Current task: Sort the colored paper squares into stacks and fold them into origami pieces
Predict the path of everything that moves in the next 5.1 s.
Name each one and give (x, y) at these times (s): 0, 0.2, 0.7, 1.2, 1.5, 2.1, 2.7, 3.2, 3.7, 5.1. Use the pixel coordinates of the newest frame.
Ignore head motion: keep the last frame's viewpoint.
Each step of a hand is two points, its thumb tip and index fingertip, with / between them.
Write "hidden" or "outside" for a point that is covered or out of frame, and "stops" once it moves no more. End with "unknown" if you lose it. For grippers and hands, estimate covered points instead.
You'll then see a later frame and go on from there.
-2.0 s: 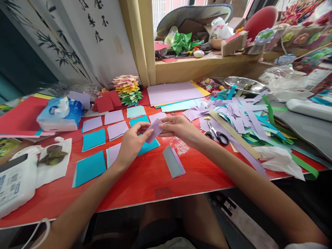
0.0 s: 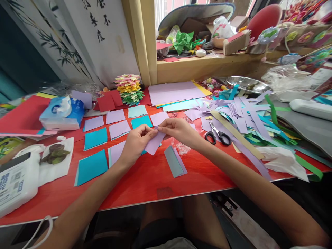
lavender paper square: (155, 142) (161, 133) (191, 107) (178, 163) stops
lavender paper square: (192, 127) (192, 127) (192, 127) (192, 127) (192, 127) (185, 131) (158, 127) (154, 125) (159, 126) (157, 144)
left hand: (158, 129)/(154, 136) (159, 129)/(156, 135) (164, 139)/(164, 141) (167, 156)/(172, 145) (167, 156)/(171, 143) (167, 151)/(170, 144) (153, 127)/(154, 126) (146, 124)/(148, 118) (146, 128)/(155, 124) (158, 129)/(157, 133)
right hand: (157, 129)/(159, 133) (164, 120)/(165, 125) (192, 99)/(189, 106) (175, 149)/(176, 154) (176, 139)/(175, 141) (183, 133)/(183, 127) (156, 130)/(154, 116) (163, 121)/(162, 122) (165, 119)/(163, 121) (158, 128)/(160, 131)

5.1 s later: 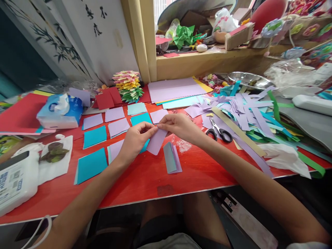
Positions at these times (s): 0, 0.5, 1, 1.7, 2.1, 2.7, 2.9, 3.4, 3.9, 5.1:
lavender paper square: (157, 141) (191, 145) (179, 163) (178, 137) (177, 137) (177, 137) (177, 137) (177, 137) (171, 141) hidden
pale blue folded paper: (170, 158) (170, 158) (171, 158) (175, 143) (170, 143) (169, 143) (169, 143) (173, 145) (160, 141) (168, 144)
left hand: (158, 126)/(157, 131) (165, 141)/(166, 140) (168, 156)/(171, 146) (166, 139)/(170, 133) (169, 142)/(173, 129) (170, 142)/(168, 140) (170, 141)/(168, 139) (177, 149)/(177, 135) (170, 143)/(172, 132) (170, 140)/(162, 141)
right hand: (158, 125)/(159, 129) (187, 128)/(188, 134) (173, 139)/(172, 140) (183, 142)/(181, 146) (177, 145)/(174, 142) (180, 145)/(172, 146) (179, 145)/(173, 150) (176, 145)/(177, 144) (172, 146)/(171, 143) (172, 141)/(170, 153)

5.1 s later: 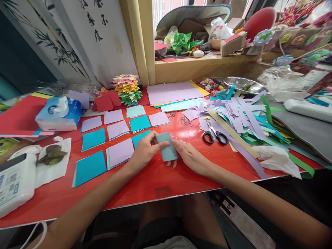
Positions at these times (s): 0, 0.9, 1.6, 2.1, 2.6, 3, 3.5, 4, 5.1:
lavender paper square: hidden hidden (171, 136) (172, 140) (188, 127) (192, 126) stops
pale blue folded paper: (167, 147) (170, 140) (158, 136) (160, 151) (158, 128) (158, 127) (159, 134) (166, 136) (166, 139)
left hand: (168, 143)/(161, 144) (162, 134)/(162, 130) (161, 137)/(164, 129) (162, 137)/(160, 137) (151, 128)/(150, 131) (157, 131)/(152, 134) (150, 130)/(151, 129) (153, 140)/(160, 134) (157, 143)/(162, 139)
right hand: (171, 143)/(168, 155) (169, 143)/(165, 144) (175, 137)/(174, 133) (178, 136)/(176, 136) (190, 124)/(193, 129) (167, 122)/(164, 121) (162, 124)/(155, 129) (163, 127)/(159, 131) (162, 134)/(160, 135)

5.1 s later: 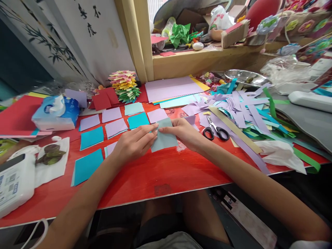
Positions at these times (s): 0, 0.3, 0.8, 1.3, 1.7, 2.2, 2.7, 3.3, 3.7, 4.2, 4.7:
pale blue folded paper: (164, 136) (163, 138) (162, 139) (162, 141) (161, 140) stops
left hand: (155, 140)/(159, 136) (154, 129)/(155, 129) (153, 127)/(154, 127) (156, 129)/(155, 132) (153, 127)/(153, 132) (155, 128)/(155, 133) (153, 127)/(153, 133) (152, 127)/(151, 135) (153, 127)/(153, 134) stops
right hand: (159, 130)/(158, 132) (158, 133)/(158, 135) (157, 134)/(157, 138) (157, 135)/(156, 140) (155, 138)/(156, 141) (157, 130)/(159, 140) (154, 132)/(159, 142) (154, 137)/(157, 143) (154, 139)/(154, 141) (154, 139)/(153, 140) (155, 136)/(151, 134)

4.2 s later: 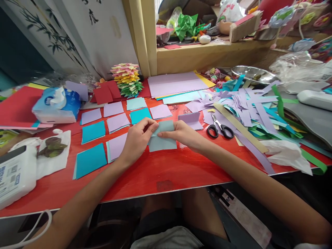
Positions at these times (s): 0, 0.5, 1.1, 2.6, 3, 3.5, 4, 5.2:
pale blue folded paper: (163, 136) (163, 134) (164, 136) (165, 130) (165, 130) (165, 137) (163, 130) (165, 135)
left hand: (159, 123)/(158, 131) (159, 123)/(159, 129) (159, 124)/(159, 130) (153, 124)/(148, 135) (155, 122)/(154, 128) (158, 122)/(158, 128) (154, 120)/(156, 123) (157, 123)/(156, 128)
right hand: (158, 135)/(157, 136) (159, 132)/(154, 130) (159, 133)/(155, 131) (161, 128)/(160, 129) (161, 129)/(161, 129) (160, 134)/(158, 135) (166, 119)/(158, 113) (168, 114)/(163, 118)

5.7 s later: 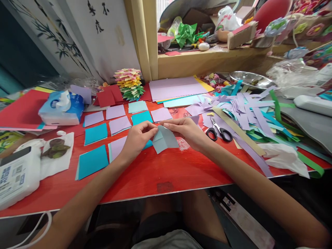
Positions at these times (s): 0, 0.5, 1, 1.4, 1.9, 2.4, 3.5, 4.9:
pale blue folded paper: (165, 139) (164, 141) (165, 142) (165, 143) (167, 144) (166, 147) (167, 146) (162, 133)
right hand: (164, 123)/(158, 124) (163, 130)/(157, 131) (161, 132)/(161, 136) (161, 131)/(164, 138) (161, 131)/(165, 139) (159, 135)/(165, 143) (161, 134)/(165, 142) (168, 129)/(158, 120)

